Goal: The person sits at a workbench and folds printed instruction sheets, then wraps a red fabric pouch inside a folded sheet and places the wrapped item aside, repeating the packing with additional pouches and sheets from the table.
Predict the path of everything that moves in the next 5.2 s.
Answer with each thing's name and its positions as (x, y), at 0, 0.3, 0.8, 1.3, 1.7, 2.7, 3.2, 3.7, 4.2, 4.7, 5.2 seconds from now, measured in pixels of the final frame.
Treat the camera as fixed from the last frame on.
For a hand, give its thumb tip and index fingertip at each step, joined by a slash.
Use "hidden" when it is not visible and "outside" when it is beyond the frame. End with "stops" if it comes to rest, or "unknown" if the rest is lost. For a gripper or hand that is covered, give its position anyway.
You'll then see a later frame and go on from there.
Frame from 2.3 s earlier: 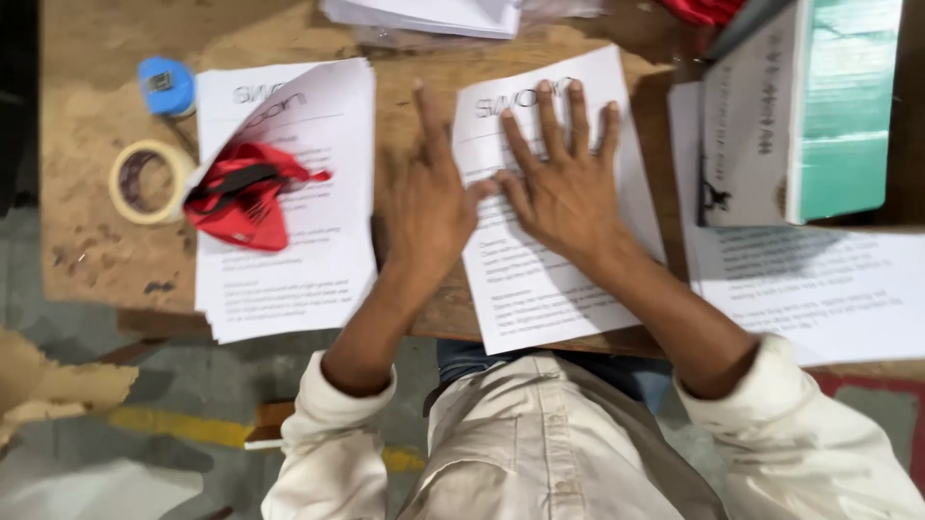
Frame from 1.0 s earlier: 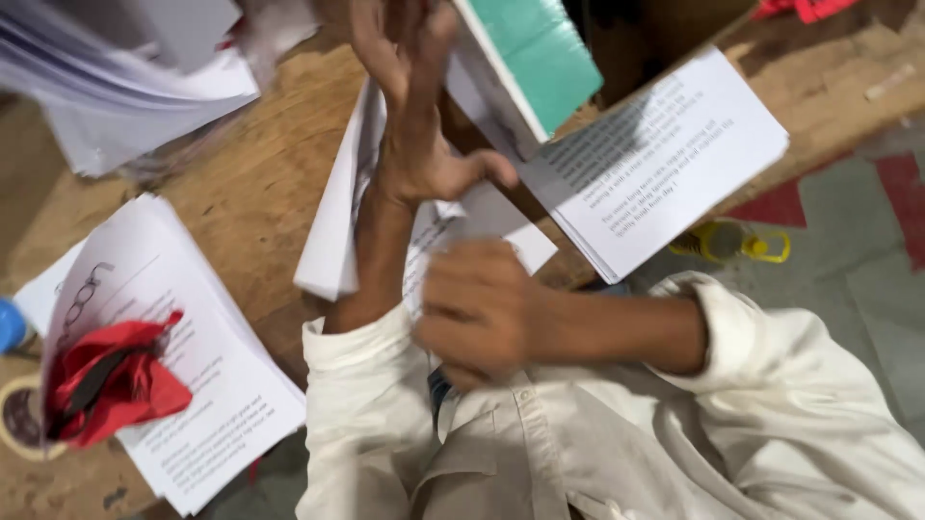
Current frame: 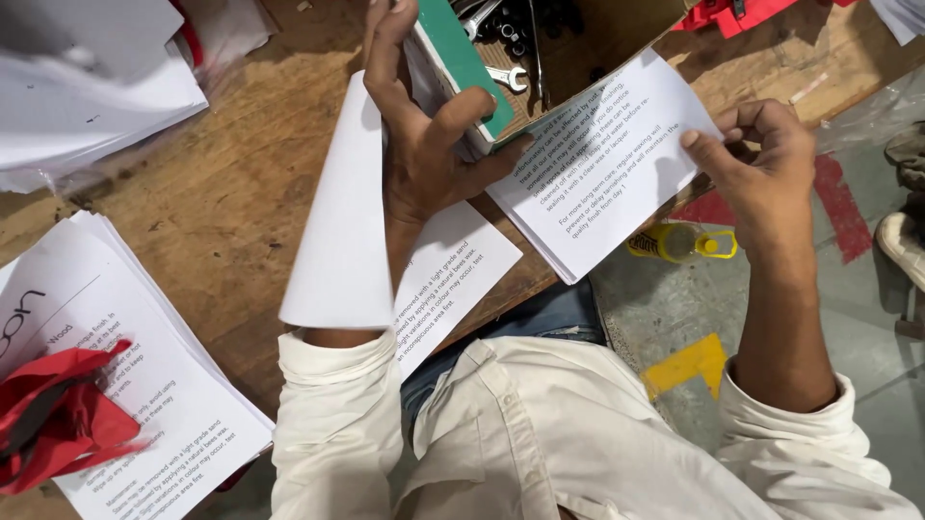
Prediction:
green and white cardboard box: (538, 55) (546, 56) (540, 53) (539, 72) (548, 73) (550, 78) (547, 81) (545, 83) (551, 83) (555, 81) (560, 83)
printed metal care sheet: (607, 162) (603, 167) (598, 164) (600, 170) (600, 170) (600, 170) (600, 170) (596, 177) (599, 172) stops
left hand: (528, 141)/(493, 114) (524, 137)/(490, 114) (521, 136)/(488, 113) (507, 153)/(495, 114) (513, 152)/(499, 112) (509, 151)/(502, 107) (516, 150)/(496, 109) (525, 147)/(492, 113) (525, 151)/(501, 112) (527, 154)/(505, 114) (537, 153)/(509, 115)
right hand: (685, 138)/(714, 128) (692, 137)/(713, 111) (685, 133)/(704, 117) (621, 266)/(639, 165) (615, 271)/(621, 180) (620, 268)/(596, 191) (616, 273)/(577, 199) (552, 260)/(564, 176) (534, 263)/(543, 184) (540, 262)/(545, 185) (545, 272)/(549, 188)

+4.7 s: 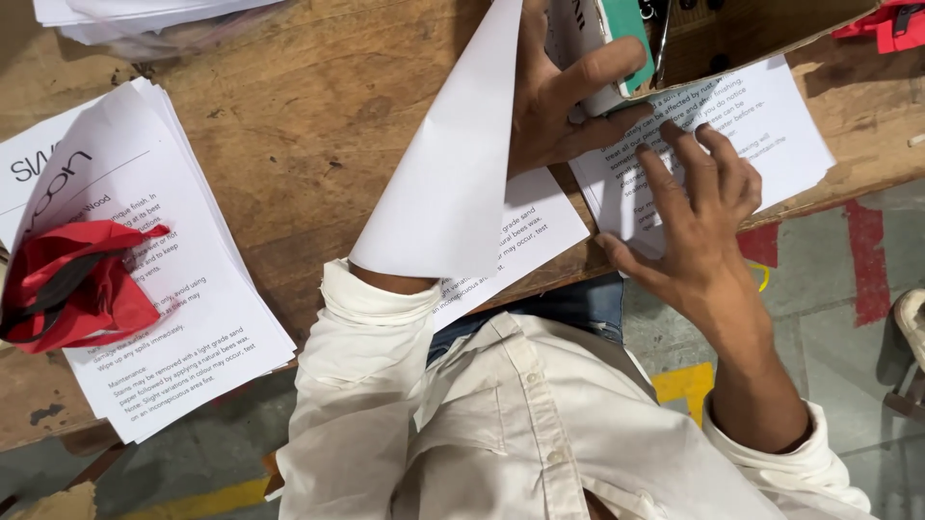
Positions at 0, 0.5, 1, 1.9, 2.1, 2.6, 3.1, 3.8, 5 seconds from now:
green and white cardboard box: (687, 38) (692, 40) (679, 27) (693, 14) (687, 18) (689, 16) (688, 18) stops
printed metal care sheet: (701, 152) (701, 154) (695, 151) (708, 148) (693, 146) (680, 147) (695, 144) (676, 147) (682, 147)
left hand: (627, 119)/(629, 66) (638, 119)/(634, 67) (608, 112)/(617, 55) (627, 105)/(627, 61) (625, 101)/(628, 57) (630, 105)/(631, 57) (642, 100)/(625, 89) stops
right hand: (610, 241)/(639, 158) (612, 253)/(642, 161) (737, 164)/(836, 101) (780, 143)/(809, 121) (734, 166)/(790, 99) (744, 149)/(765, 111) (768, 134)/(754, 163) (700, 158)/(742, 118) (730, 153)/(768, 113)

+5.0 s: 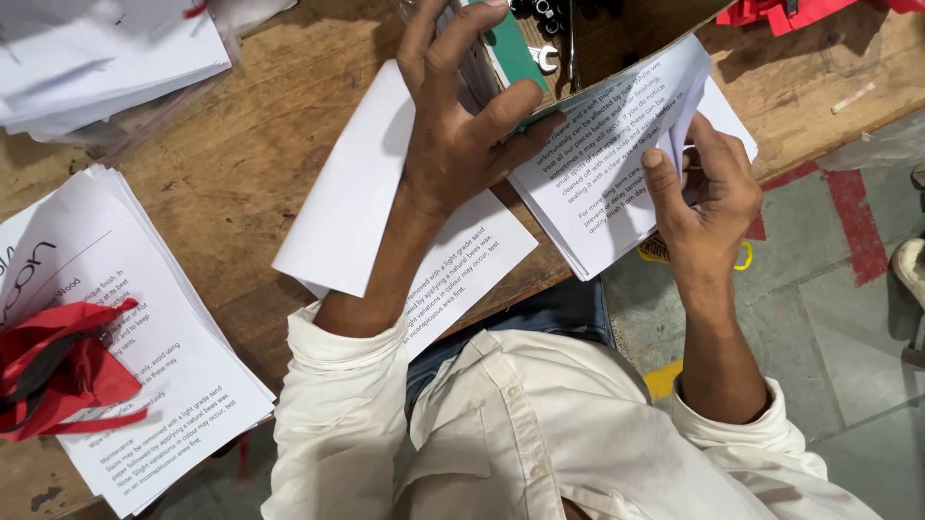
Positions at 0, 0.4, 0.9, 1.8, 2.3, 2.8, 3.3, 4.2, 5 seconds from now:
green and white cardboard box: (578, 46) (576, 45) (570, 46) (562, 27) (556, 48) (561, 21) stops
printed metal care sheet: (610, 152) (625, 153) (626, 154) (668, 152) (680, 207) (703, 210) (662, 213) (708, 186) (666, 237)
left hand: (564, 119)/(538, 107) (538, 129)/(533, 106) (555, 120)/(534, 109) (559, 113)/(537, 113) (561, 121)/(541, 115) (577, 181)/(612, 152) (579, 172)/(612, 158) (576, 199)/(599, 197) (593, 234)/(588, 217)
right hand: (651, 153)/(680, 112) (644, 163)/(779, 83) (648, 154)/(684, 149) (738, 162)/(721, 157) (771, 271)/(765, 236) (771, 286)/(770, 259) (701, 293)/(716, 308) (775, 262)/(848, 241) (717, 157)/(737, 159)

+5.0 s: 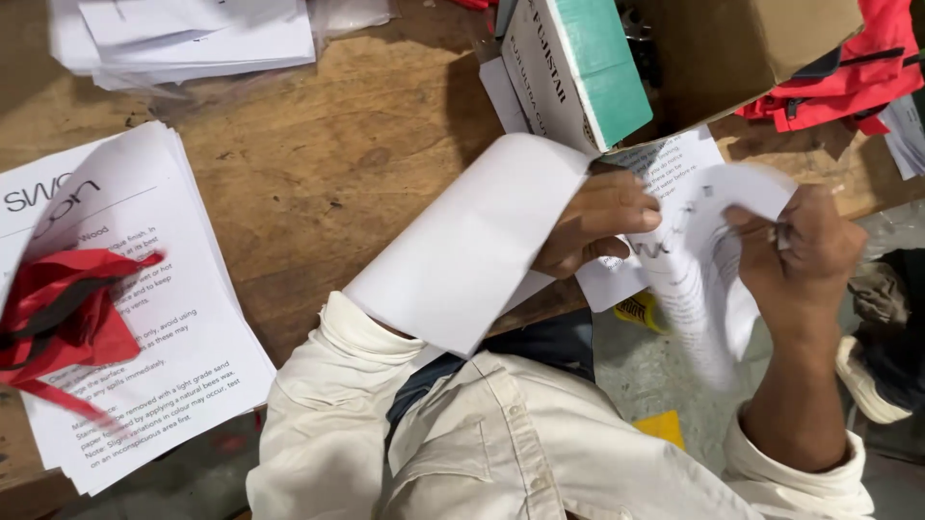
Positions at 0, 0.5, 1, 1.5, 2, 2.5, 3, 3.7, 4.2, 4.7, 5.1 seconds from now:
printed metal care sheet: (701, 260) (809, 387) (631, 239) (610, 212) (564, 219) (514, 185) (485, 197) (475, 202) (476, 202) (486, 199) (486, 202)
left hand: (640, 249)/(653, 222) (624, 199)/(643, 173) (497, 77)/(533, 55) (425, 11)/outside (397, 89)/(403, 55) (454, 183)/(385, 97) (381, 182)/(353, 155) (364, 174)/(340, 161) stops
right hand: (740, 204)/(759, 206) (830, 342)/(830, 339) (575, 286)/(562, 281) (523, 236)/(506, 223) (491, 194)/(473, 163) (496, 135)/(475, 97) (479, 114)/(448, 79) (476, 98)/(465, 83) stops

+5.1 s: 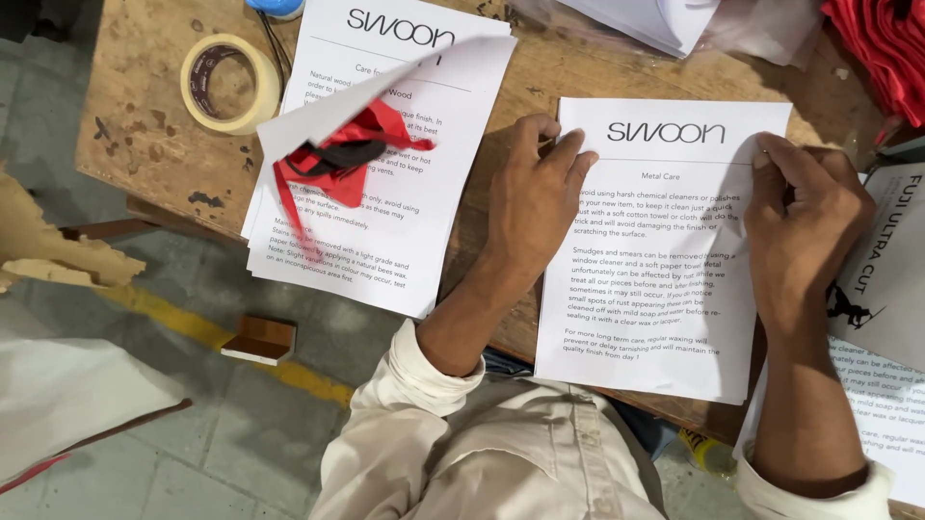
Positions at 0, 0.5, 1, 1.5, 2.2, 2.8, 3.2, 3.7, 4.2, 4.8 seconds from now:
left hand: (597, 160)/(579, 135) (598, 161)/(581, 137) (591, 150)/(580, 139) (596, 153)/(587, 140) (878, 10)/outside (722, 5)/outside (659, 3)/outside (642, 17)/outside (631, 20)/outside (640, 21)/outside
right hand: (762, 160)/(770, 138) (759, 164)/(763, 130) (610, 216)/(648, 148) (604, 209)/(630, 138) (594, 233)/(623, 148) (707, 178)/(688, 158) outside outside outside outside

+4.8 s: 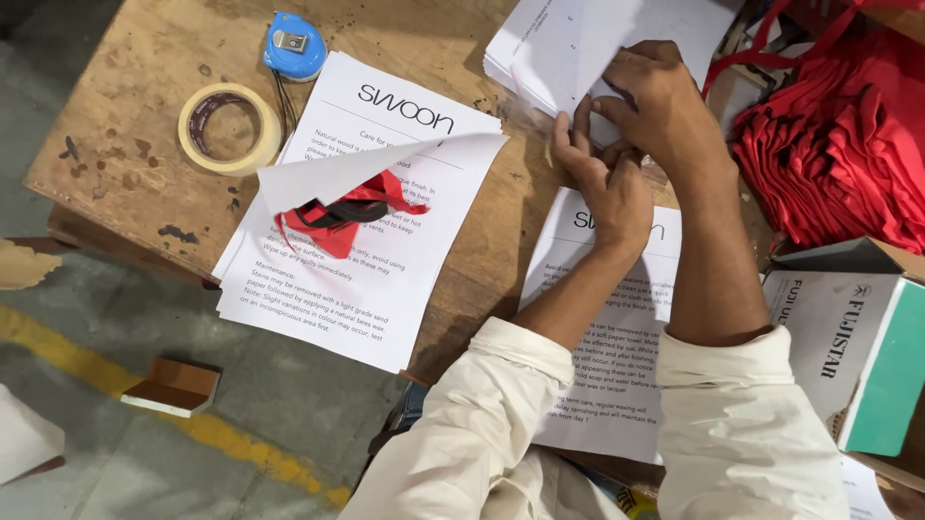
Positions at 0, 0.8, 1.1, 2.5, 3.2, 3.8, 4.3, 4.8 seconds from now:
white assembly diagram sheet: (614, 40) (614, 40) (620, 36) (625, 43) (625, 55) (630, 43) (648, 40) (598, 93)
left hand: (630, 156)/(566, 110) (629, 152)/(563, 95) (628, 153)/(562, 95) (637, 152)/(617, 80) (635, 154)/(618, 75) (636, 159)/(605, 76) (657, 160)/(616, 74) (713, 181)/(664, 130)
right hand: (603, 105)/(604, 75) (618, 99)/(613, 72) (615, 91)/(607, 64) (639, 72)/(624, 58) (663, 63)/(644, 43) (630, 70)/(642, 65) (659, 95)/(676, 106) (604, 130)/(622, 128)

